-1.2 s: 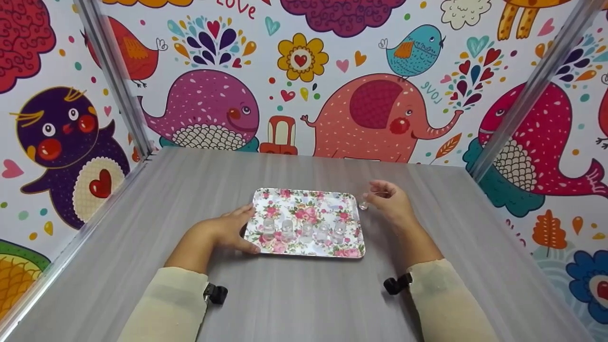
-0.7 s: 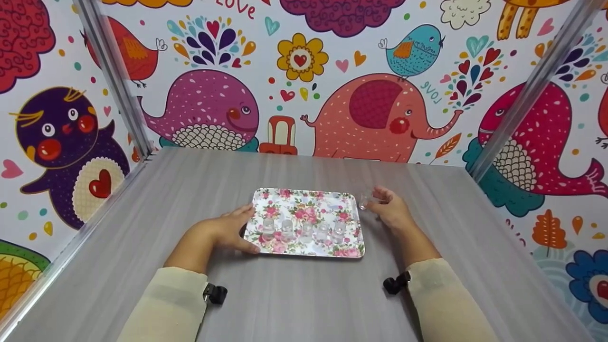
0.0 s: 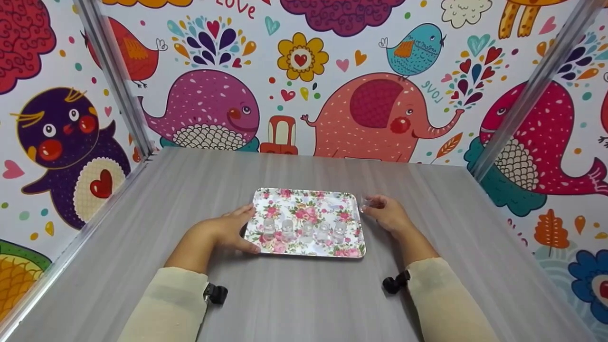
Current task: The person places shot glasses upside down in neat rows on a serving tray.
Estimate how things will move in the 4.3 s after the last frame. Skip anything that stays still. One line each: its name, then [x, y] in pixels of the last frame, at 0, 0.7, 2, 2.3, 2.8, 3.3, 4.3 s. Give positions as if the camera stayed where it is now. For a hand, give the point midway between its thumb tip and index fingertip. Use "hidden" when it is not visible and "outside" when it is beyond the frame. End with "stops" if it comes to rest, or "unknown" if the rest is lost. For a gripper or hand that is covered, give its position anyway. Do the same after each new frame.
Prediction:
clear shot glass: [365, 203] [364, 197] [364, 203] [362, 204] [362, 212] [358, 226] [356, 227]
right hand: [364, 208] [362, 202] [363, 212] [364, 209] [361, 216] [353, 231] [352, 231]

